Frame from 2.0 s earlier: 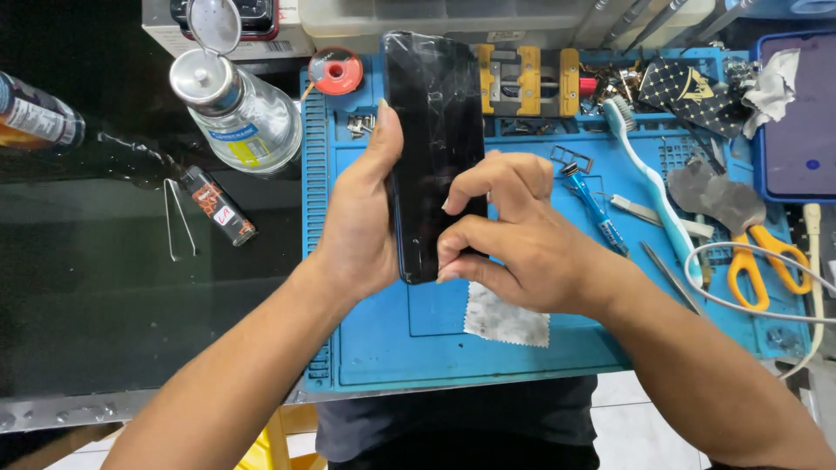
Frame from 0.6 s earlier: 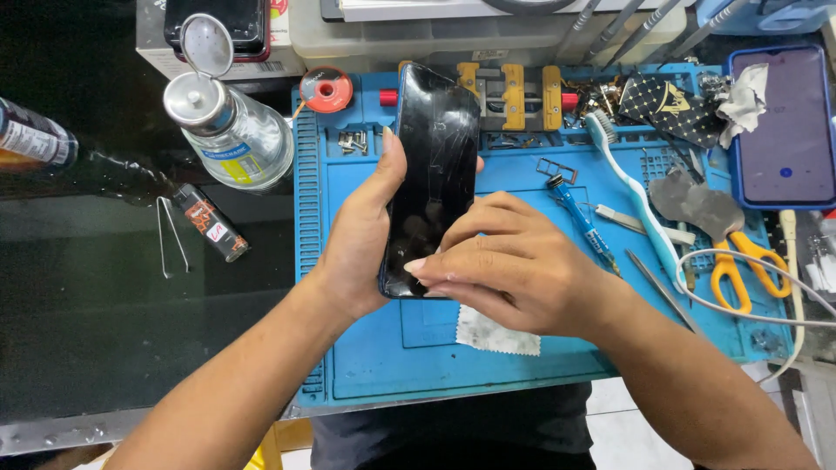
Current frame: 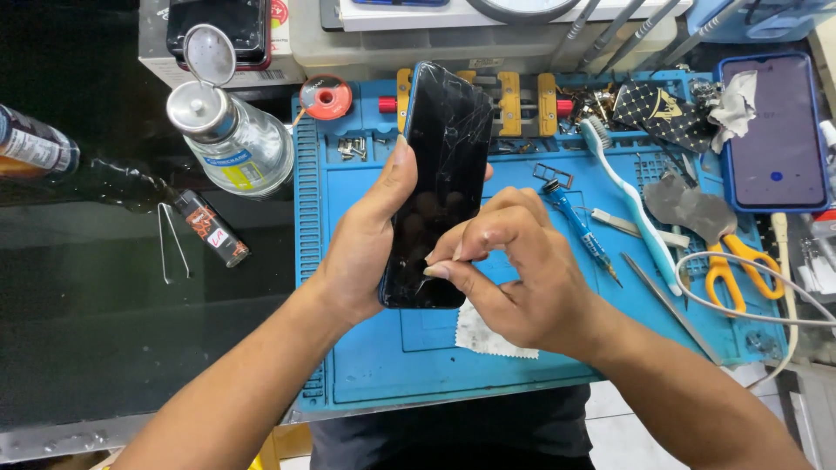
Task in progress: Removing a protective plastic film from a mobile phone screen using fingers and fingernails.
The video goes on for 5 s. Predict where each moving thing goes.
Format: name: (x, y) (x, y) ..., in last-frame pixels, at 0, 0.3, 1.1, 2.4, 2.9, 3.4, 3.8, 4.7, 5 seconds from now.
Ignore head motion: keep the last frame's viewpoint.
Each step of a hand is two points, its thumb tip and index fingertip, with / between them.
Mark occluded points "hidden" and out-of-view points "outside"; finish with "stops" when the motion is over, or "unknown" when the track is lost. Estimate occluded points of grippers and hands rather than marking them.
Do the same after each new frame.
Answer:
black smartphone with cracked screen: (438, 185) (442, 188) (435, 190) (442, 194) (446, 191) (453, 196) (445, 210) (459, 160) (463, 173)
left hand: (398, 144)/(482, 172) (406, 144)/(479, 150) (397, 140)/(485, 186) (412, 147)/(486, 159) (413, 145)/(487, 157) (400, 143)/(503, 156) (358, 125)/(500, 152) (341, 119)/(406, 122) (344, 117)/(422, 125)
right hand: (435, 266)/(470, 255) (440, 263)/(488, 261) (426, 281)/(410, 269) (592, 402)/(607, 389) unknown

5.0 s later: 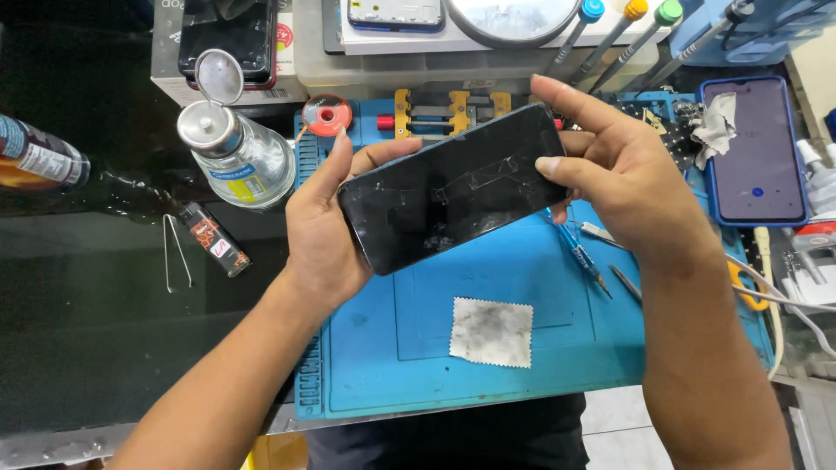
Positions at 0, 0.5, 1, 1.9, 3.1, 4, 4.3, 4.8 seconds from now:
black smartphone with cracked screen: (455, 188) (452, 198) (445, 191) (459, 161) (452, 171) stops
left hand: (342, 135)/(415, 143) (339, 139)/(417, 148) (324, 129)/(407, 144) (372, 158)/(391, 127) (436, 195)/(389, 161) (431, 189)/(388, 159) (427, 181)/(387, 154) (433, 189)/(390, 153)
right hand: (546, 165)/(528, 83) (530, 174)/(516, 119) (545, 168)/(522, 96) (552, 143)/(544, 76) (508, 183)/(546, 92) (499, 186)/(544, 98) (501, 186)/(546, 99) (508, 183)/(553, 101)

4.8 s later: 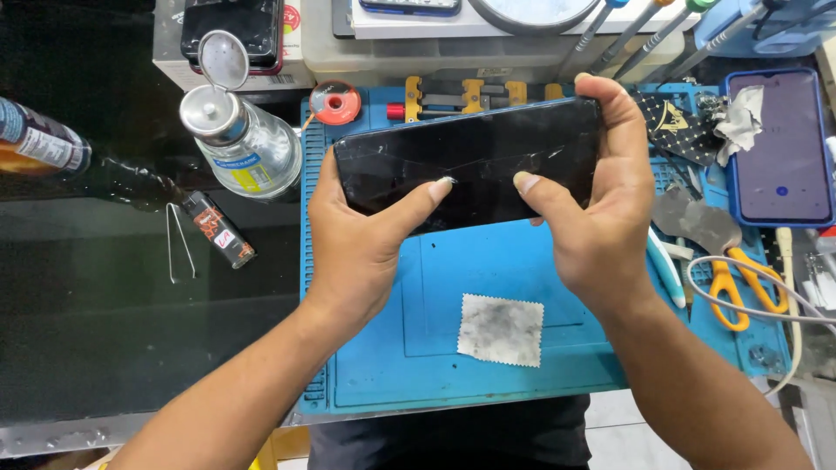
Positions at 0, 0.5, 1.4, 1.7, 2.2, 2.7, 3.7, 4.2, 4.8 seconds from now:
black smartphone with cracked screen: (468, 167) (454, 174) (477, 197) (479, 199) (479, 203) (483, 210) (477, 207) (473, 202) (469, 192)
left hand: (445, 183)/(400, 144) (437, 174)/(392, 144) (417, 165)/(420, 154) (420, 166)/(426, 155) (416, 168)/(429, 158) (417, 168)/(433, 163) (416, 169)/(428, 165) (410, 163)/(420, 159) (404, 156)/(414, 152)
right hand: (523, 177)/(574, 91) (497, 184)/(556, 98) (476, 188)/(486, 189) (481, 208)/(490, 180) (473, 195)/(487, 194) (470, 218)/(469, 176) (469, 205)/(473, 194) (472, 205)/(472, 195) (477, 196)/(473, 156)

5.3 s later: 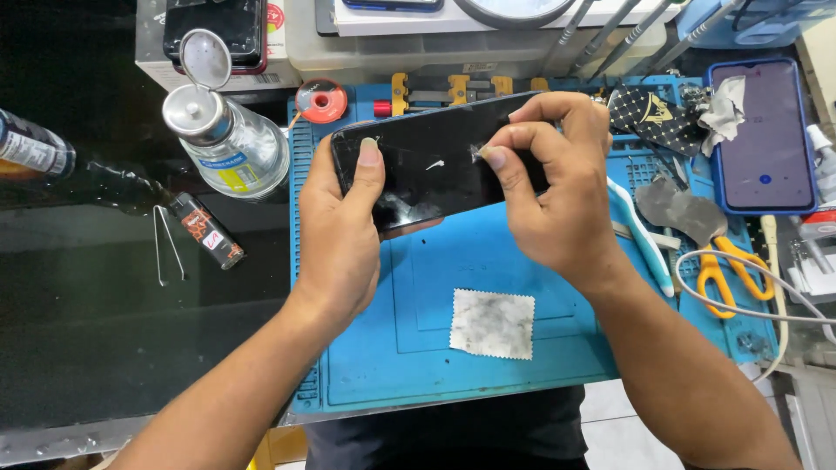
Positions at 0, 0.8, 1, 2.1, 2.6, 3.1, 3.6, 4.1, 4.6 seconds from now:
black smartphone with cracked screen: (447, 163) (433, 142) (431, 140) (429, 135) (431, 143) (437, 146) (437, 146) (440, 152) (442, 155)
piece of clear plastic film: (479, 153) (507, 127) (511, 125) (527, 119) (522, 129) (539, 129) (555, 124) (574, 112) (588, 110)
left hand: (368, 144)/(381, 136) (345, 134)/(357, 116) (341, 133)/(354, 112) (339, 132)/(350, 116) (350, 138)/(360, 137) (354, 140)/(363, 125) (350, 139)/(363, 119) (354, 139)/(366, 118) (356, 138)/(368, 124)
right hand: (494, 147)/(492, 150) (543, 116)/(529, 124) (548, 113)/(534, 119) (594, 94)/(571, 98) (554, 114)/(567, 105) (559, 116)/(616, 84) (594, 104)/(654, 70) (623, 89)/(688, 61) (638, 86)/(700, 58)

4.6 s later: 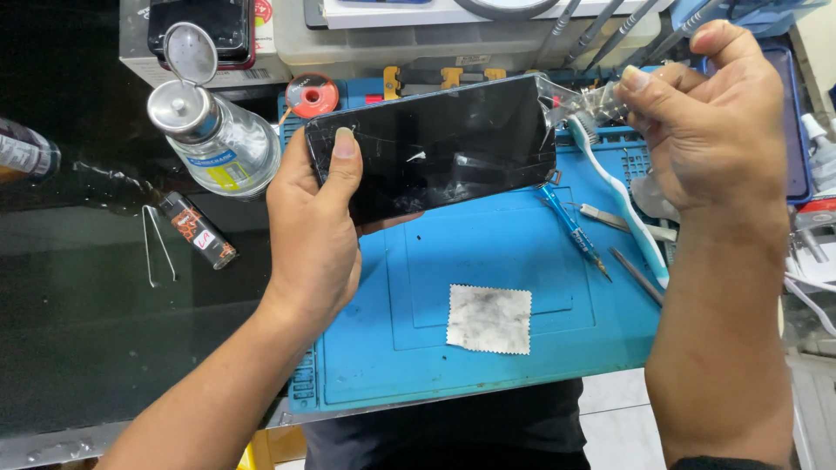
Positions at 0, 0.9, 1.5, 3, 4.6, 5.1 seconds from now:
black smartphone with cracked screen: (434, 149) (368, 85) (427, 134) (386, 99) (428, 147) (436, 151)
piece of clear plastic film: (581, 102) (696, 79) hidden (402, 228) hidden hidden
left hand: (345, 133)/(358, 119) (257, 97)/(264, 74) (342, 147)/(343, 149) (291, 131)/(286, 112) (341, 141)/(353, 126) (348, 138)/(362, 127)
right hand: (632, 77)/(694, 47) (728, 35)/(764, 7) (538, 106)/(551, 87) (435, 231)/(426, 230) unknown

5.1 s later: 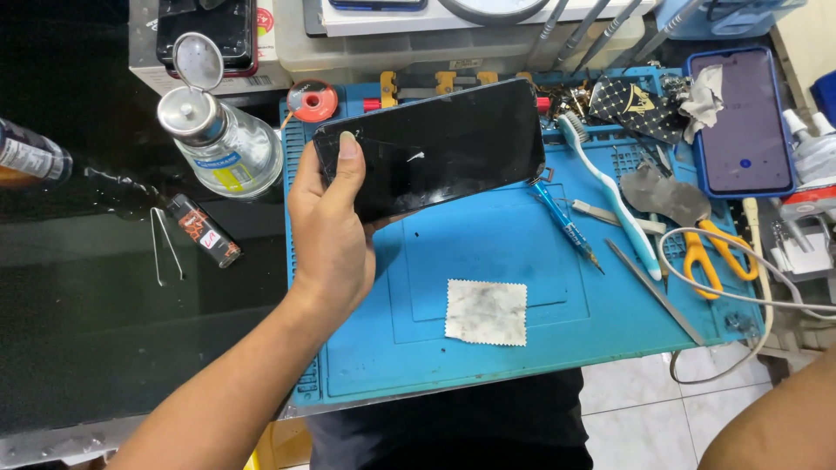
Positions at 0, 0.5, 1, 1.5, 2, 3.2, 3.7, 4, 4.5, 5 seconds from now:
black smartphone with cracked screen: (432, 151) (446, 159) (448, 179) (446, 191) (465, 240) (461, 219) (462, 216) (456, 214) (443, 224) (452, 233)
piece of clear plastic film: hidden hidden (435, 168) (446, 179) (459, 182) hidden hidden hidden hidden hidden
left hand: (348, 140)/(362, 130) (354, 131)/(381, 130) (373, 132)/(401, 137) (408, 159)/(418, 157) (433, 191)/(443, 192) (395, 165)/(405, 165) (395, 164)/(404, 166) (399, 156)/(409, 166) (401, 152)/(415, 172) (416, 159)/(417, 198)

